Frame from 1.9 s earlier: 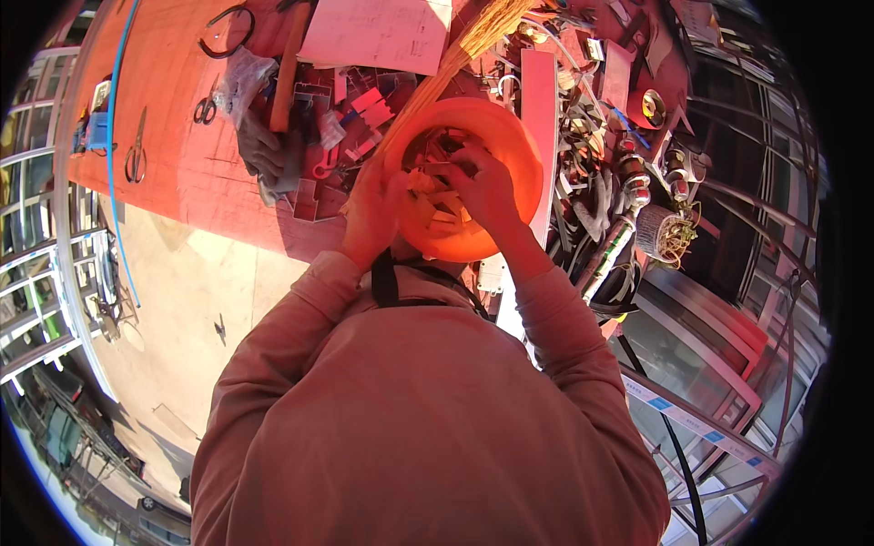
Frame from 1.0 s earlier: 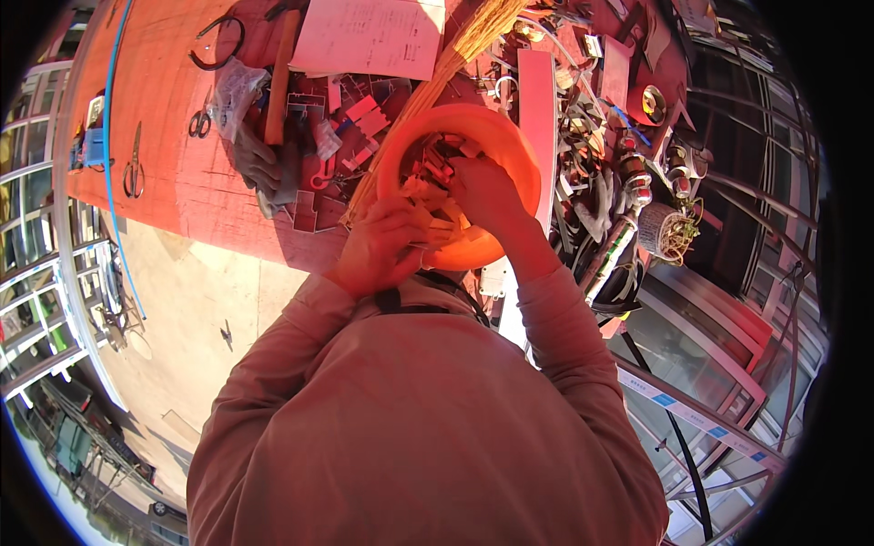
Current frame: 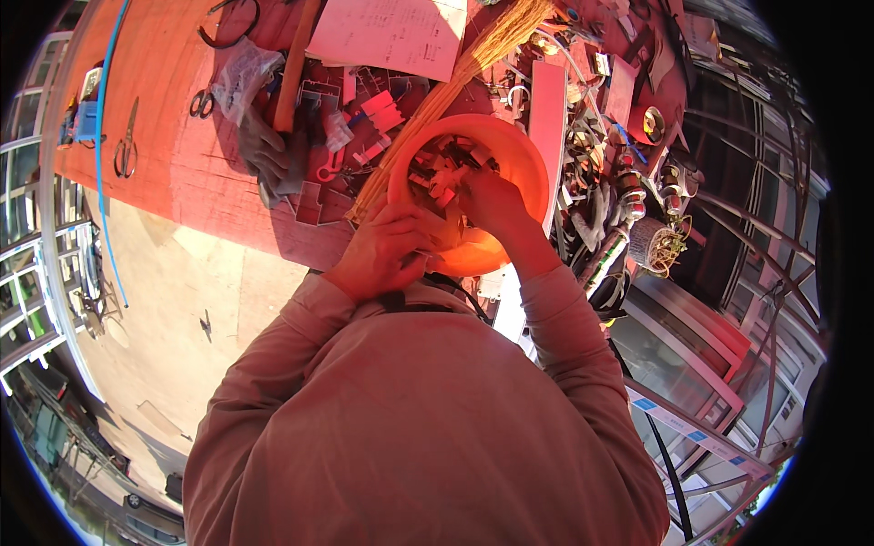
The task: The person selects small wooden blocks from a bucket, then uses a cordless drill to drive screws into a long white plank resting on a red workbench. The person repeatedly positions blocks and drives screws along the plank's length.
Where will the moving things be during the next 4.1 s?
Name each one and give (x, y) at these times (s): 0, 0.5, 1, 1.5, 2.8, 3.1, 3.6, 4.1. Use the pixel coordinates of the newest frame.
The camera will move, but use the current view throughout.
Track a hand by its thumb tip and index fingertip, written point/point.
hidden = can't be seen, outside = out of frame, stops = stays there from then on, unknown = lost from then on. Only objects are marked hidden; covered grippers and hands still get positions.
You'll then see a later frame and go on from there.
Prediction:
right hand: (462, 197)/(460, 184) (430, 199)/(440, 172) (458, 186)/(467, 159) (461, 185)/(462, 169) (434, 216)/(442, 182) (436, 220)/(438, 188) (479, 186)/(473, 169) (474, 188)/(465, 178)

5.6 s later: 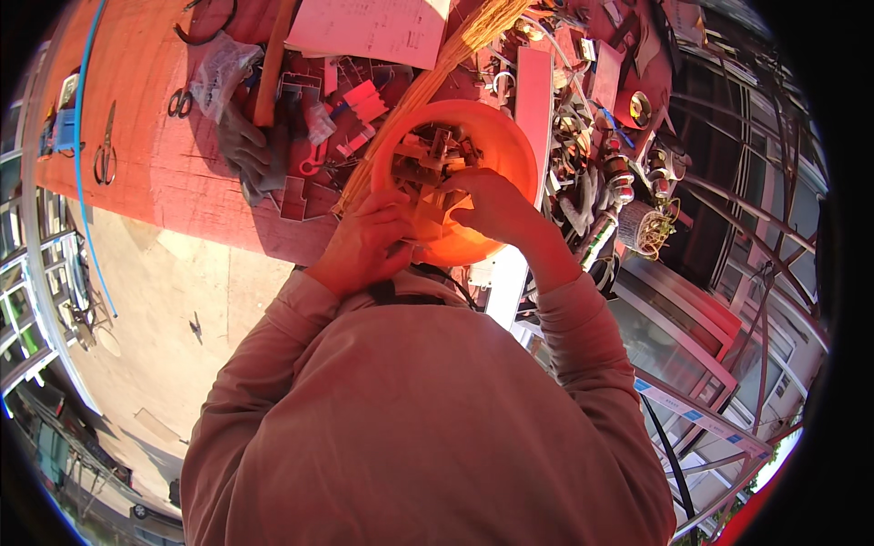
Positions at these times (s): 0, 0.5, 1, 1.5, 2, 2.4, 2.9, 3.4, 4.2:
orange plastic bucket: (455, 183) (461, 178) (458, 178) (460, 170) (456, 167) (446, 166) (442, 166) (450, 167) (461, 168)
long pale block: (408, 243) (410, 253) (404, 251) (407, 246) (395, 244) (374, 211) (369, 213) (375, 215) (393, 238)
white plastic scraper: hidden hidden hidden (452, 178) (587, 146) (631, 224) (624, 209) hidden hidden
left hand: (406, 246)/(409, 237) (406, 253)/(413, 244) (401, 251)/(409, 246) (404, 250)/(414, 245) (395, 247)/(408, 237) (374, 213)/(389, 203) (369, 211)/(383, 203) (381, 216)/(389, 206) (396, 246)/(407, 235)
right hand: (456, 210)/(450, 189) (474, 157)/(481, 150) (437, 215)/(423, 205) (464, 177)/(449, 166) (585, 169)/(577, 160) (628, 236)/(617, 237) (623, 225)/(633, 223) (620, 227)/(636, 220) (472, 181)/(475, 178)

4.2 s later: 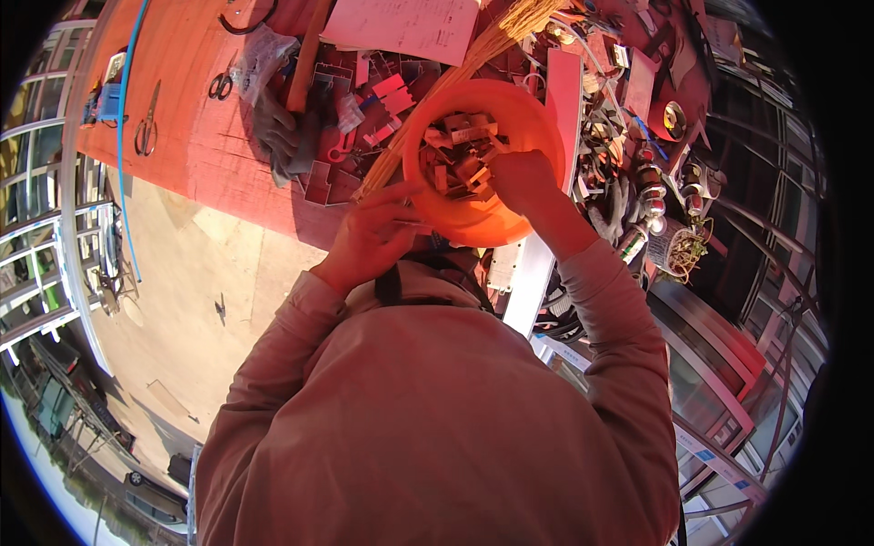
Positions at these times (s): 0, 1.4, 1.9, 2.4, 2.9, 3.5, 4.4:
long pale block: (407, 224) (416, 226) (417, 224) (418, 224) (410, 212) (385, 181) (376, 178)
left hand: (408, 232)/(421, 223) (415, 232)/(434, 221) (416, 228)/(434, 218) (415, 227)/(428, 219) (414, 217)/(425, 207) (387, 186)/(396, 176) (371, 179)/(383, 166)
right hand: (498, 180)/(501, 178) (471, 188)/(467, 184) (469, 174)/(473, 175) (477, 167)/(464, 169) (473, 195)/(458, 160) (488, 164)/(479, 158) (459, 182)/(457, 167)

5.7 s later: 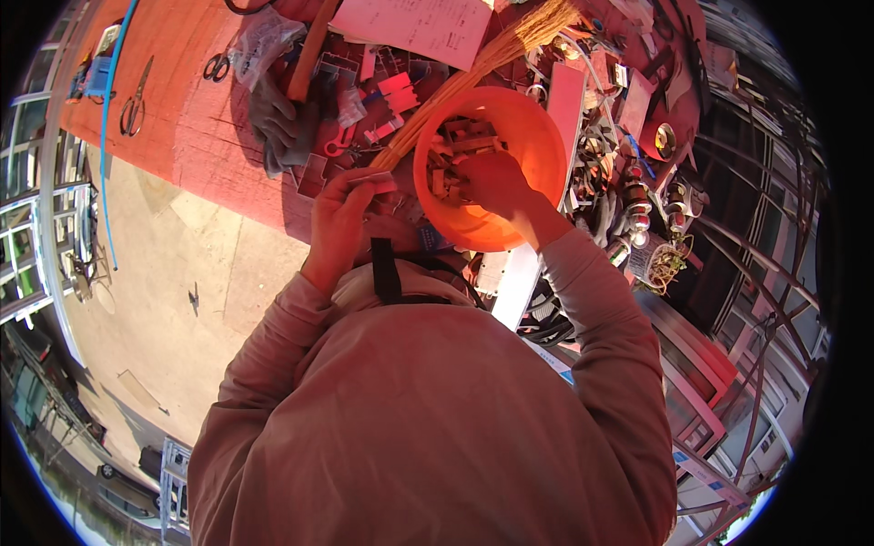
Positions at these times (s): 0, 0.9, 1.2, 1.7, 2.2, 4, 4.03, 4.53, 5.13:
long pale block: (373, 183) (368, 185) (366, 183) (365, 182) (362, 184) (443, 189) (441, 187) (413, 203) (347, 218)
small pale block: hidden hidden hidden hidden hidden (478, 193) (477, 193) (431, 173) (346, 186)
left hand: (368, 182)/(381, 173) (363, 185)/(377, 176) (361, 185)/(374, 174) (359, 183)/(374, 173) (357, 184)/(371, 174) (466, 190)/(457, 180) (463, 187)/(457, 179) (416, 143)/(450, 146) (339, 156)/(352, 167)
right hand: (460, 184)/(460, 176) (464, 192)/(473, 181) (462, 175)/(471, 171) (436, 183)/(439, 173) (434, 177)/(434, 158) (493, 190)/(481, 183) (501, 187)/(489, 179) (465, 189)/(471, 142) (487, 185)/(476, 171)

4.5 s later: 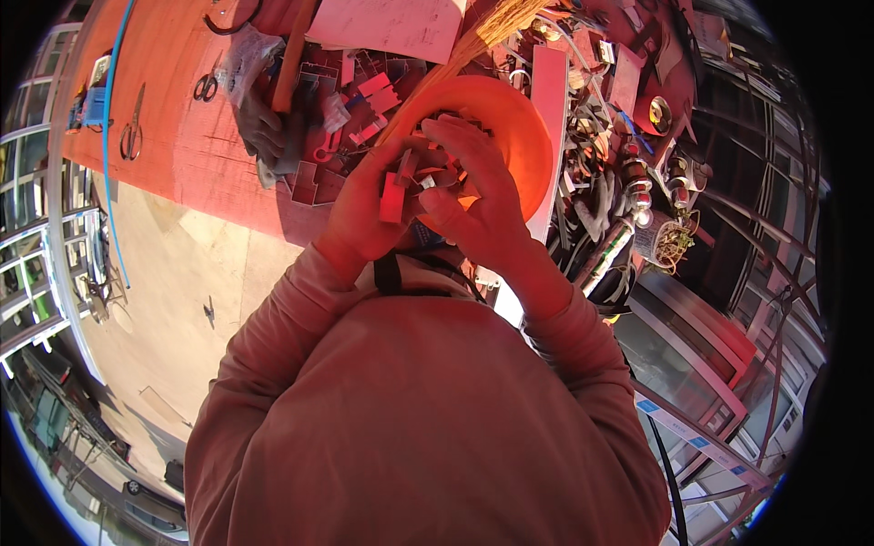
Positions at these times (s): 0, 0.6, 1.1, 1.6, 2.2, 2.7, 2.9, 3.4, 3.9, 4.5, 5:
long pale block: (392, 199) (332, 219) (334, 221) (336, 219) (338, 219) (337, 222) (336, 223) (339, 226) (338, 225) (341, 226) hidden
small pale block: (407, 168) (329, 189) (331, 190) (331, 190) (333, 191) (331, 195) (331, 197) (333, 199) (332, 199) (335, 199) hidden
left hand: (389, 140)/(424, 139) (319, 161)/(332, 171) (322, 163)/(335, 170) stops
right hand: (438, 180)/(439, 133) (477, 176)/(465, 163) (475, 162)/(472, 148) (476, 168)/(464, 161) (485, 163)/(480, 160) (486, 162)/(484, 159) (481, 161)/(477, 157) (459, 172)/(460, 166) (454, 197)/(445, 191) (440, 185)/(442, 181) (439, 184)/(435, 192)

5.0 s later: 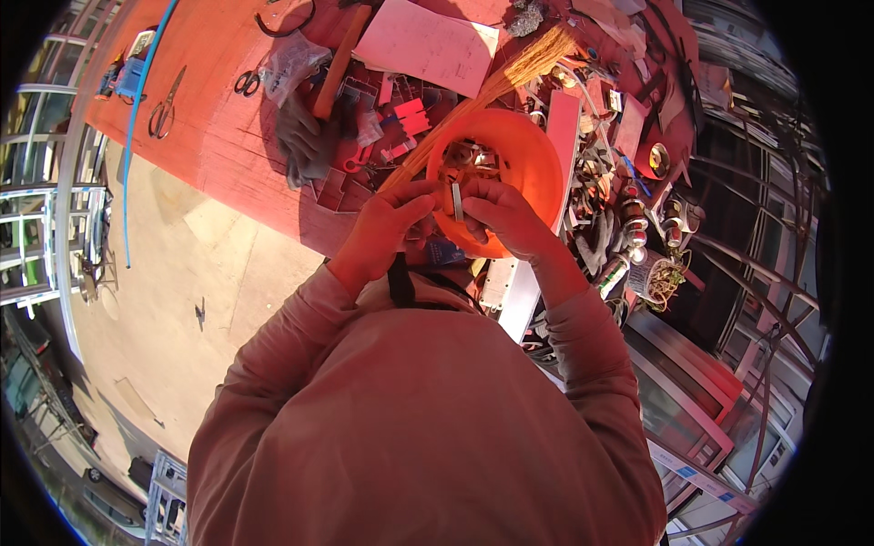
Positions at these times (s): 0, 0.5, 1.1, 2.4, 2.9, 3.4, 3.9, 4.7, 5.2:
long pale block: hidden hidden hidden hidden (378, 237) (357, 253) (304, 287) (228, 296) (213, 297)
small pale block: hidden hidden hidden hidden (374, 218) (353, 239) hidden hidden hidden
small pale block: (456, 201) (448, 204) hidden hidden hidden (366, 234) (301, 271) (227, 282) (214, 282)
left hand: (425, 198)/(436, 190) (437, 206)/(442, 199) (397, 195)/(401, 193) (385, 193)/(389, 192) (372, 188)/(393, 191) (350, 211)/(370, 210) (291, 253)/(301, 252) (214, 272)/(220, 269) (202, 277)/(205, 270)
right hand: (465, 201)/(460, 208) (465, 201)/(456, 207) (479, 203)/(477, 197) (463, 214)/(467, 204) (476, 198)/(481, 211) (414, 242)/(413, 236) (395, 273)/(406, 268) (398, 245)/(403, 237) (406, 218)/(413, 216)

